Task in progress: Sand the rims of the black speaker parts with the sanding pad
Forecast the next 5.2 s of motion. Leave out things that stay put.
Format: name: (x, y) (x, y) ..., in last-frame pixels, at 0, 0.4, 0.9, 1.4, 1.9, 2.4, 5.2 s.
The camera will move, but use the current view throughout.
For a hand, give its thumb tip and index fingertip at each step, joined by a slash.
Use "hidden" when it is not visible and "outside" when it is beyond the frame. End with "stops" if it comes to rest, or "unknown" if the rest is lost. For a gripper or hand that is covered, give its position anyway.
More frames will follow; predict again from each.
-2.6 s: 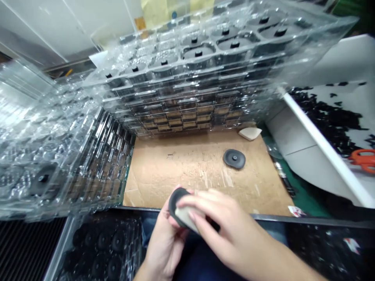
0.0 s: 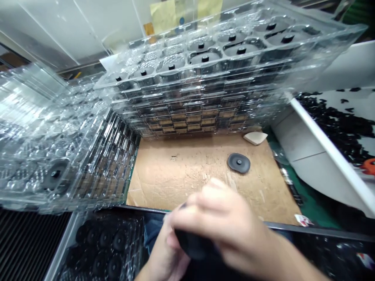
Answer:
black oval speaker part: (193, 239) (183, 201) (178, 213) (188, 221) (188, 222) (187, 228) (193, 225)
cream triangular sanding pad: hidden (207, 200) (174, 196) (177, 196) (227, 199) (174, 200) hidden
left hand: (180, 229)/(196, 198) (170, 204)/(179, 186) (183, 217)/(184, 201) (173, 227)/(184, 194) (173, 232)/(186, 197) (174, 231)/(183, 200) (174, 231)/(193, 203)
right hand: (193, 217)/(175, 222) (210, 196)/(202, 191) (189, 206)/(174, 193) (199, 201)/(180, 202) (230, 202)/(219, 190) (202, 214)/(181, 203) (213, 204)/(204, 202)

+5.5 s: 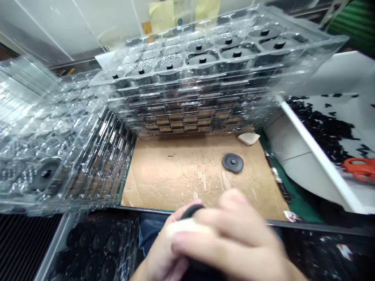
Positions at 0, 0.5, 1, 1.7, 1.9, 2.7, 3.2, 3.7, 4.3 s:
black oval speaker part: (189, 222) (189, 220) (188, 218) (176, 207) (181, 219) (176, 221) (187, 228) (189, 238) (189, 210)
cream triangular sanding pad: (187, 229) hidden hidden (181, 232) (172, 198) (206, 217) (198, 215) (216, 212) (242, 207)
right hand: (205, 214)/(196, 202) (201, 213)/(181, 223) (196, 199)/(180, 205) (177, 221)/(161, 219) (182, 210)/(166, 203) (209, 205)/(201, 203) (202, 211)/(180, 219) (204, 225)/(181, 222) (235, 204)/(226, 186)

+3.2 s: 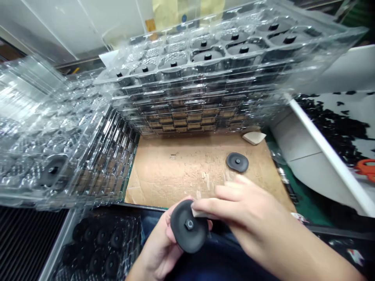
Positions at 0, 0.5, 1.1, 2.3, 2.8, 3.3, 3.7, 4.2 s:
black oval speaker part: (189, 226) (191, 235) (192, 208) (196, 245) (191, 220) (193, 241) (177, 194) (184, 213)
cream triangular sanding pad: (201, 212) (220, 210) (247, 206) hidden (210, 184) (205, 192) (200, 198) (172, 194)
left hand: (193, 224)/(201, 203) (186, 233)/(196, 201) (187, 226)/(188, 187) (204, 231)/(207, 211) (195, 217)/(200, 199) (183, 220)/(191, 191) (170, 201)/(173, 180) (182, 208)/(180, 188)
right hand: (204, 209)/(182, 216) (207, 223)/(183, 219) (239, 202)/(230, 185) (196, 208)/(177, 210) (212, 192)/(202, 183) (194, 209)/(173, 212) (204, 193)/(197, 188) (180, 203)/(165, 196)

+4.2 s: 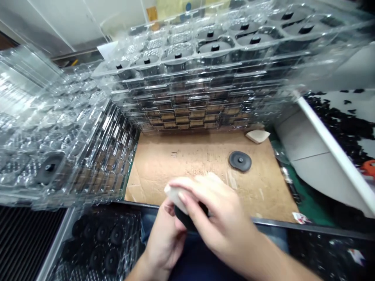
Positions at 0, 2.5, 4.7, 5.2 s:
black oval speaker part: (189, 216) outside hidden hidden
cream triangular sanding pad: (176, 197) hidden (198, 182) (198, 182)
left hand: (186, 212)/(184, 190) outside unknown

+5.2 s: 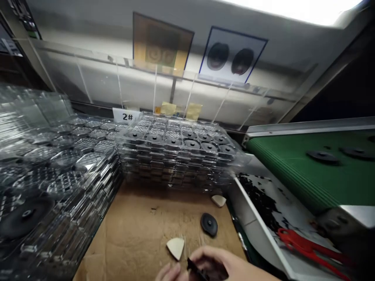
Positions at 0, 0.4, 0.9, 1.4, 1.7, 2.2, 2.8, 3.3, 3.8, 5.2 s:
cream triangular sanding pad: (176, 247) (176, 247) (174, 241) (155, 254) (158, 241) (149, 241) (166, 242) (159, 255) (181, 270) (193, 264)
black oval speaker part: (198, 271) (167, 258) (143, 249) (146, 249) (147, 251) (144, 252) (147, 250) (148, 254) (149, 249) (180, 274)

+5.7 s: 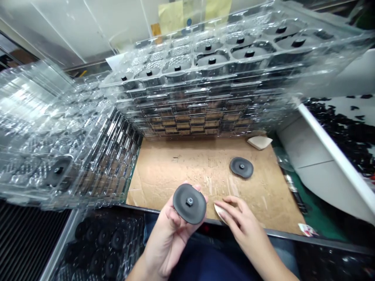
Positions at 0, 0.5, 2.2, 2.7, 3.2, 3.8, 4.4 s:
cream triangular sanding pad: (221, 212) (229, 196) (173, 238) (204, 220) (196, 212) (188, 204) (213, 226)
black oval speaker part: (189, 204) (187, 199) hidden (204, 247) (196, 234) (189, 222) (193, 220)
right hand: (221, 212)/(216, 205) (228, 196)/(219, 187) (207, 234)/(182, 239) (208, 227)/(187, 234) (202, 221)/(182, 223) (209, 209)/(195, 194) (216, 226)/(197, 217)

